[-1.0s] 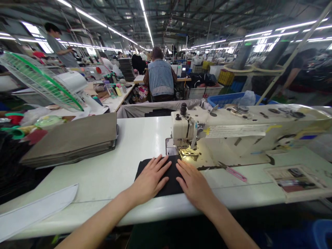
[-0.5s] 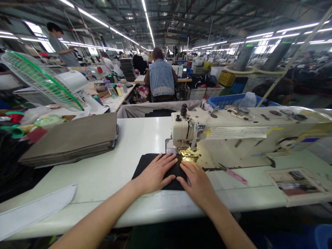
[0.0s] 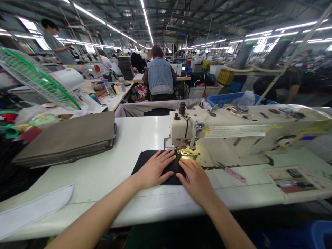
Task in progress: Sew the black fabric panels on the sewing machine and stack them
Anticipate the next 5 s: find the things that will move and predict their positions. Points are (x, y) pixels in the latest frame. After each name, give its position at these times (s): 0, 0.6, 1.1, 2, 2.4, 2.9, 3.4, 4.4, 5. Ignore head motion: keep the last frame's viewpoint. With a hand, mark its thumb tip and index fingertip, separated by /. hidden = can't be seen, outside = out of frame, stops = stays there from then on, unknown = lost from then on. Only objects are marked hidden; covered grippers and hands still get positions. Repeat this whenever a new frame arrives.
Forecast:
black fabric panel: (157, 167) (156, 158) (155, 144) (154, 144) (150, 159) (157, 166) (159, 175) (151, 116) hidden
black fabric panel with olive backing: (74, 134) (74, 134) (74, 134) (74, 134) (74, 134) (74, 134) (74, 134) (74, 134) (68, 138)
left hand: (173, 174)/(178, 157) (173, 184)/(181, 173) (171, 161)/(177, 154) (170, 159)/(170, 146) (160, 175)/(167, 164) (151, 177)/(142, 156) (152, 193)/(145, 168) (143, 132)/(145, 126) (97, 143)/(100, 144)
right hand: (180, 173)/(177, 163) (183, 179)/(179, 172) (179, 165)/(178, 160) (183, 172)/(180, 162) (184, 172)/(179, 165) (173, 178)/(171, 177) (137, 167)/(134, 166) unknown

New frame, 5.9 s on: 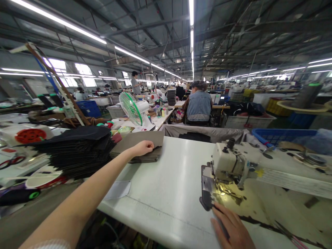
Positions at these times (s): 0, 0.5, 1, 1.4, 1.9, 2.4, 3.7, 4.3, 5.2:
black fabric panel with olive backing: (138, 142) (138, 143) (159, 163) (186, 191) (204, 211) (198, 206) (198, 207) (197, 210) (195, 208)
right hand: (213, 222)/(211, 210) (213, 222)/(211, 210) (214, 219)/(211, 208) (223, 235)/(222, 211) outside (221, 209)/(223, 201) (222, 203)/(215, 198) (220, 203)/(216, 201) (211, 209)/(207, 194)

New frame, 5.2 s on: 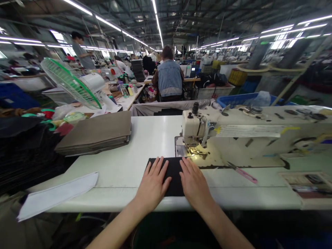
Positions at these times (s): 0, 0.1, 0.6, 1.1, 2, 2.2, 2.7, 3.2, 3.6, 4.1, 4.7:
black fabric panel with olive backing: (169, 176) (172, 177) (168, 165) (167, 165) (167, 154) (167, 147) (166, 140) (166, 140) (161, 146) (165, 153) (168, 169)
left hand: (169, 177)/(169, 162) (170, 178)/(169, 162) (187, 170)/(188, 154) (187, 170)/(188, 153) (184, 179)/(191, 169) (185, 169)/(190, 160) (183, 156)/(187, 149) (183, 156)/(187, 148) (171, 157)/(175, 149) (155, 152)/(161, 138) (174, 175)/(175, 159)
right hand: (182, 172)/(179, 162) (188, 175)/(183, 165) (192, 167)/(187, 159) (192, 166)/(187, 159) (193, 173)/(190, 167) (191, 163)/(189, 159) (193, 162)/(191, 158) (194, 163)/(191, 159) (198, 168)/(195, 165) (197, 167)/(194, 164) (185, 172)/(181, 162)

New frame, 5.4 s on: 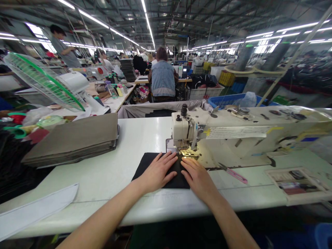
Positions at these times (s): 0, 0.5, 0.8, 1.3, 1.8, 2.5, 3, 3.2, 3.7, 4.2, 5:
black fabric panel with olive backing: (159, 170) (159, 169) (158, 160) (157, 146) (156, 145) (153, 137) hidden hidden hidden hidden hidden
black fabric panel with olive backing: (78, 135) (78, 135) (78, 135) (78, 135) (78, 135) (78, 135) (73, 140) (75, 140) (69, 131) (167, 194) (165, 177)
left hand: (176, 174)/(179, 159) (174, 190)/(184, 179) (174, 187)/(183, 176) (173, 162)/(179, 155) (172, 161)/(178, 154) (164, 161)/(162, 148) (97, 141)/(100, 145) (100, 143)/(102, 143) (102, 139)/(101, 141) (151, 226)/(156, 233) (151, 170)/(149, 173)
right hand: (184, 170)/(179, 163) (188, 186)/(182, 177) (186, 181)/(181, 174) (183, 162)/(181, 160) (185, 173)/(181, 164) (186, 174)/(182, 167) (185, 178)/(183, 169) (184, 179)/(183, 169) (184, 178)/(182, 167) (201, 216)/(182, 205) (187, 173)/(184, 170)

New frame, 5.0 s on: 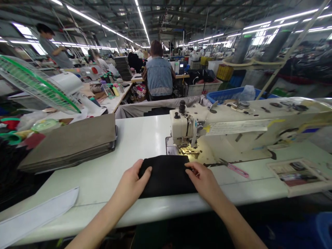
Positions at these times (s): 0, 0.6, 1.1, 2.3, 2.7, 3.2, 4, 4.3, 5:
black fabric panel with olive backing: (166, 176) (168, 177) (167, 177) (165, 181) (160, 172) (160, 169) (157, 154) (156, 146) (155, 144)
left hand: (151, 170)/(149, 173) (151, 169)/(149, 172) (147, 166)/(145, 172) (169, 181)/(169, 165) (178, 175)/(180, 158) (177, 173)/(180, 156) (175, 176)/(183, 166) (173, 162)/(180, 155) (173, 158)/(176, 148)
right hand: (188, 171)/(184, 168) (187, 167)/(183, 165) (187, 167)/(183, 166) (188, 178)/(183, 171) (184, 169)/(179, 163) (184, 167)/(179, 160) (185, 169)/(179, 165) (182, 162)/(179, 159) (186, 171)/(182, 165)

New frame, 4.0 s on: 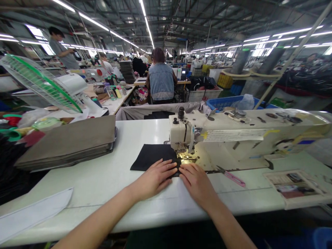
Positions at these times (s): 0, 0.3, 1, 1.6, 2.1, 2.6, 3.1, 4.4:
black fabric panel with olive backing: (155, 158) (154, 149) (153, 147) (150, 147) (156, 178) (157, 174) (157, 171) (153, 147)
left hand: (172, 181)/(180, 172) (171, 167)/(178, 160) (170, 162)/(174, 153) (144, 148)/(147, 141) (158, 185)/(164, 176) (172, 180)/(176, 163) (171, 178)/(175, 162) (171, 165)/(177, 157)
right hand: (181, 174)/(177, 170) (180, 167)/(177, 164) (183, 176)/(179, 170) (186, 179)/(183, 173) (177, 181)/(173, 171) (181, 176)/(176, 167) (181, 176)/(176, 167) (182, 173)/(179, 167)

